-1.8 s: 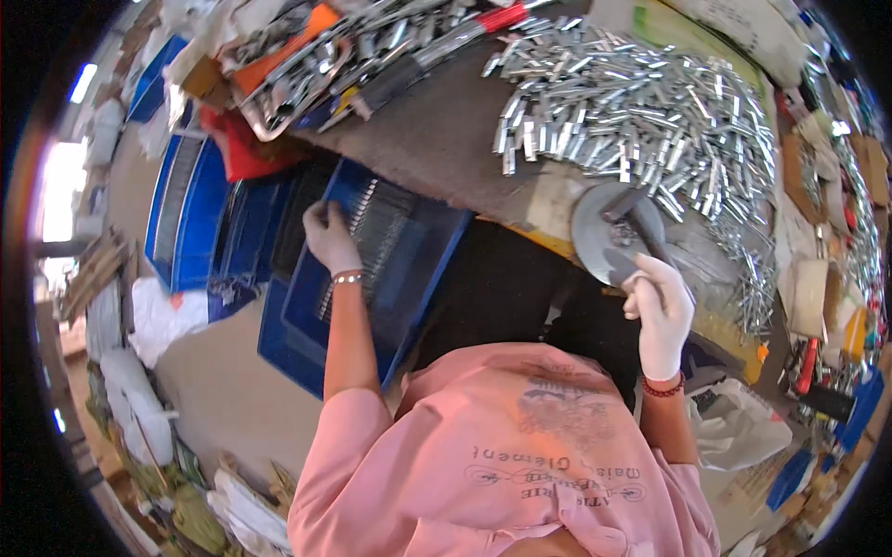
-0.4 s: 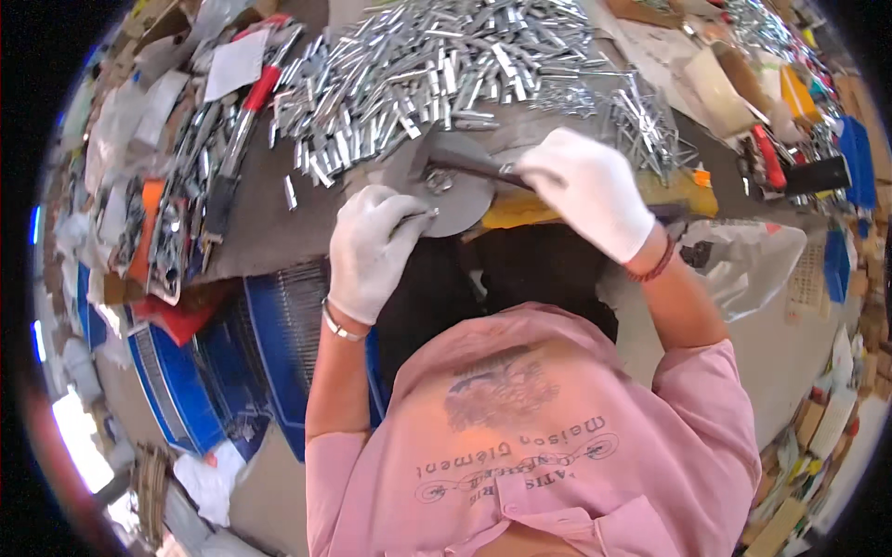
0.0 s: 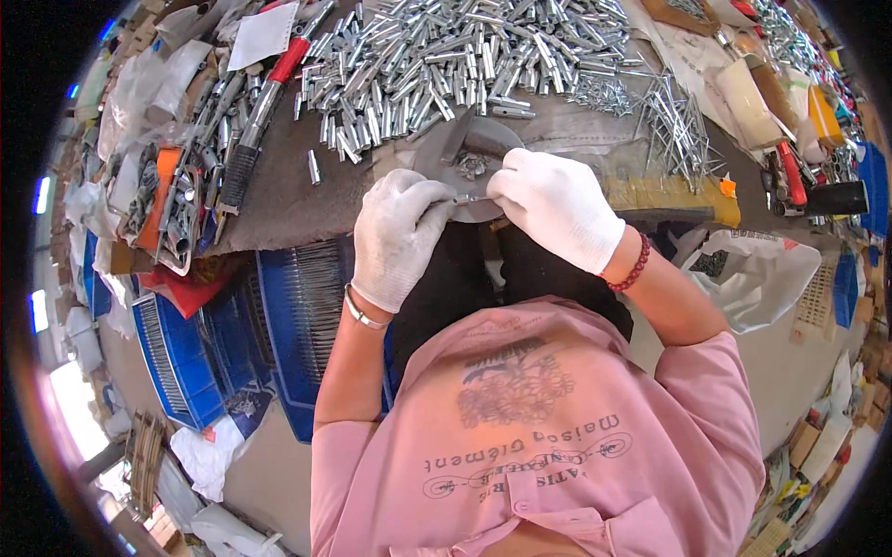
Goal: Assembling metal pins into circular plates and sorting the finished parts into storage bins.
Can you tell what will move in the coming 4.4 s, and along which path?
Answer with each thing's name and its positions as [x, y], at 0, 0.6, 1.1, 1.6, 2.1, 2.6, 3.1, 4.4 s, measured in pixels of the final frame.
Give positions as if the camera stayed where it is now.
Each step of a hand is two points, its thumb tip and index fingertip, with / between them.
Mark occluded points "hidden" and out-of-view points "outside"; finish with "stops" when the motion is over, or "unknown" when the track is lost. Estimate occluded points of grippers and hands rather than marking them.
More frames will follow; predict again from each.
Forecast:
thin steel rod: [477, 198] [470, 201] [492, 194] [502, 191] [503, 191] [469, 202] [501, 197] [500, 200]
right hand: [505, 197]/[503, 197] [486, 195]/[486, 194] [597, 107]/[596, 109] [590, 109]/[593, 114] [567, 123]/[567, 122] [482, 197]/[476, 193] [531, 174]/[514, 146] [541, 190]/[528, 162]

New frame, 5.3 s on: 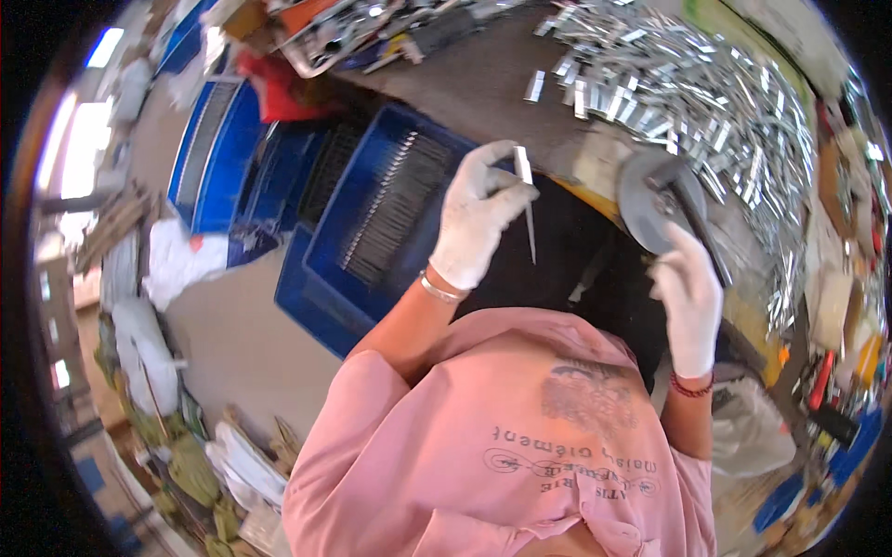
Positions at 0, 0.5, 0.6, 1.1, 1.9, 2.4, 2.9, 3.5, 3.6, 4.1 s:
chrome cylindrical socket: [535, 86] [535, 86] [535, 86] [535, 86] [619, 195] [630, 209] [629, 204] [628, 211] stops
thin steel rod: hidden hidden hidden hidden [777, 252] [693, 231] [642, 219] [644, 220] [643, 223] [660, 232]
left hand: [525, 197]/[507, 157] [382, 200]/[367, 198] [383, 197]/[368, 194] [421, 97]/[407, 85] [614, 193]/[617, 182] [627, 212]/[632, 205] [622, 207]/[628, 197] [617, 210]/[626, 203] stops
right hand: [658, 271]/[663, 229] [684, 258]/[678, 224] [685, 257]/[679, 225] [669, 270]/[663, 245] [761, 269]/[764, 279] [708, 253]/[713, 250] [662, 235]/[663, 232] [659, 229]/[658, 226] [659, 227]/[657, 226] [746, 228]/[744, 225]

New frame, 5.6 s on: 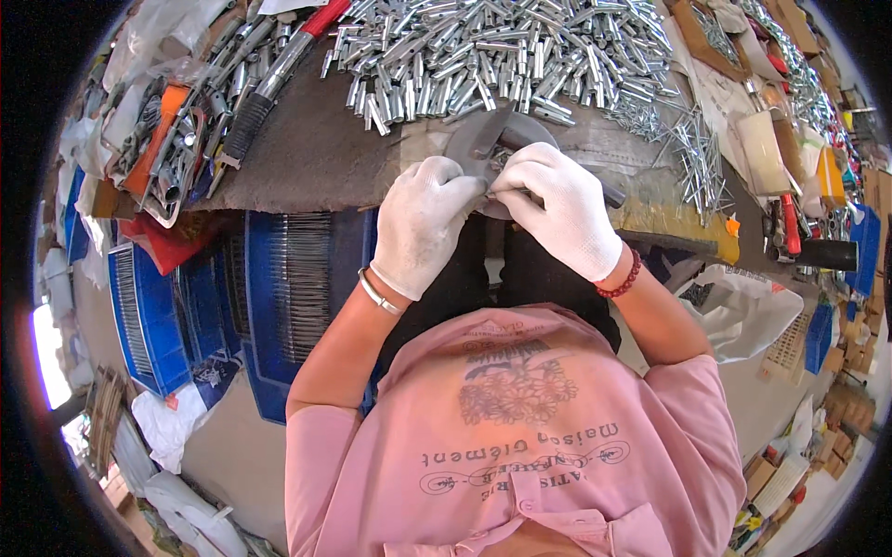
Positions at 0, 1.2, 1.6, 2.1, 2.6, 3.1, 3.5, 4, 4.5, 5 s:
hammer with dark wooden handle: [516, 141] [535, 168] [525, 194] [530, 185] [524, 167] [535, 137] stops
chrome cylindrical socket: [482, 192] [485, 192] [482, 195] [484, 191] [481, 196] [486, 186] [432, 194] hidden hidden hidden
thin steel rod: [496, 195] [524, 193] [514, 196] [510, 192] [518, 193] [508, 228] [468, 255] hidden hidden hidden
left hand: [471, 200]/[477, 188] [470, 200]/[473, 187] [470, 204]/[474, 187] [468, 204]/[472, 188] [468, 201]/[472, 189] [455, 214]/[452, 175] [442, 229]/[408, 185] [306, 286]/[291, 288] [257, 261]/[250, 265] [377, 137]/[357, 103]
right hand: [507, 194]/[501, 189] [593, 221]/[568, 188] [593, 236]/[561, 204] [596, 232]/[562, 203] [571, 206]/[554, 172] [523, 255]/[514, 245] [499, 268]/[483, 229] [564, 189]/[545, 161] [554, 204]/[536, 182] [564, 227]/[553, 207]

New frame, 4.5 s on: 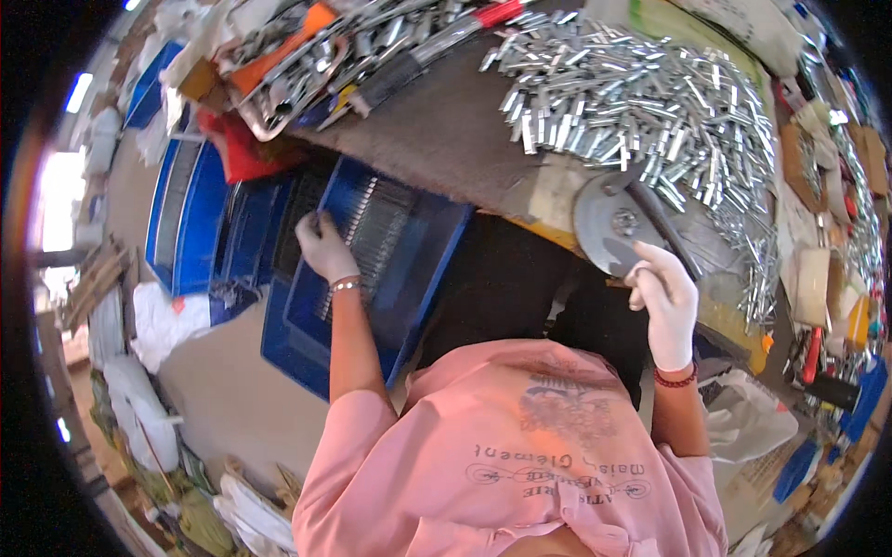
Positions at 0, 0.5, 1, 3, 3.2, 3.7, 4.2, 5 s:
chrome cylindrical socket: hidden hidden [530, 171] [586, 240] [585, 240] [587, 242] stops
thin steel rod: hidden hidden hidden [606, 249] [604, 248] [602, 247] [618, 255] [626, 256]
left hand: [323, 214]/[313, 214] [506, 149]/[500, 109] [519, 175]/[519, 162] [577, 243]/[583, 233] [576, 242]/[583, 232] [575, 243]/[583, 236] stops
right hand: [640, 272]/[632, 248] [644, 296]/[642, 276] [725, 247]/[737, 234] [631, 260]/[629, 259] [628, 259]/[626, 256] [620, 261]/[618, 250] [709, 228]/[705, 222] [685, 234]/[685, 229]

